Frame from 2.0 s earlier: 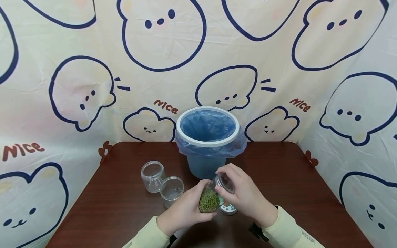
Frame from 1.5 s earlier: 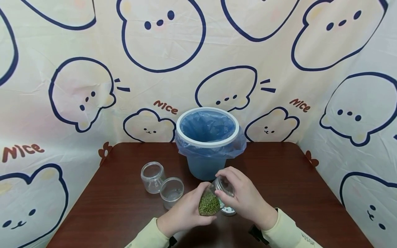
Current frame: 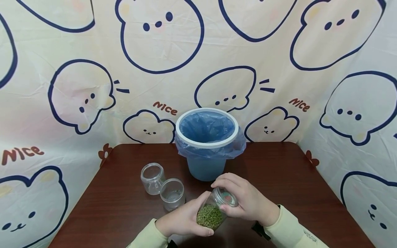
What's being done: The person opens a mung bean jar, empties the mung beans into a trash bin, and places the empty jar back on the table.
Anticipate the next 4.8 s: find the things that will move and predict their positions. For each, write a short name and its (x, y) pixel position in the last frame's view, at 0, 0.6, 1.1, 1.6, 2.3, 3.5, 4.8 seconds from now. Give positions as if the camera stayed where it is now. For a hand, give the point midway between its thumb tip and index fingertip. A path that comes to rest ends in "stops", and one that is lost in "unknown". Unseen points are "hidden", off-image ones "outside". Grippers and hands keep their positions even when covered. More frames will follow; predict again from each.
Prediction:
clear jar of mung beans: (215, 210) (212, 199) (211, 199) (210, 200) (210, 201) (209, 194) (211, 195)
clear plastic jar lid: (226, 197) (227, 189) (228, 190) (228, 193) (228, 196) (226, 186) (228, 189)
left hand: (213, 215) (208, 203) (207, 201) (206, 203) (206, 204) (203, 196) (205, 198)
right hand: (211, 196) (215, 188) (217, 189) (219, 193) (223, 198) (221, 183) (220, 189)

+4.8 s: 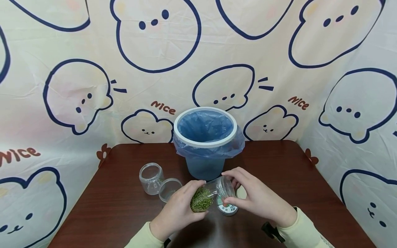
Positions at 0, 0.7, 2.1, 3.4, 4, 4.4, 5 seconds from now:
clear jar of mung beans: (209, 195) (210, 197) (207, 202) (194, 187) stops
clear plastic jar lid: (226, 189) (227, 192) (227, 195) (251, 180) (261, 182) (265, 186) (266, 191)
left hand: (203, 198) (204, 199) (203, 204) (191, 191) stops
right hand: (218, 189) (214, 191) (221, 197) (239, 180) (253, 183) (256, 189) (258, 193)

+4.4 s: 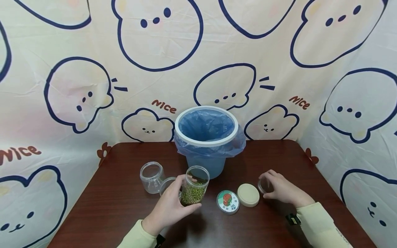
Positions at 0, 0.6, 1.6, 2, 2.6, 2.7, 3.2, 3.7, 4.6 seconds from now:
right hand: (257, 188) (259, 193) (258, 191) (259, 181) (259, 160) (259, 156) (253, 140) (246, 129) (226, 132)

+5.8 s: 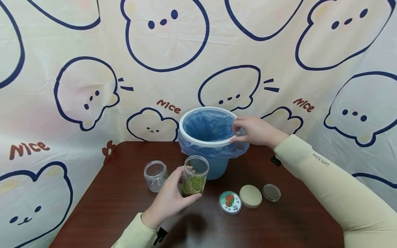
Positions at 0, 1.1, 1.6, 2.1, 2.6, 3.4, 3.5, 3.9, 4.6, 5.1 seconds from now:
clear jar of mung beans: (194, 177) (178, 137) (175, 127) (176, 122) (179, 120) (181, 122) (181, 123) stops
left hand: (193, 182) (175, 142) (170, 133) (171, 128) (174, 123) (176, 124) (176, 124) (174, 127) (174, 129) (175, 129)

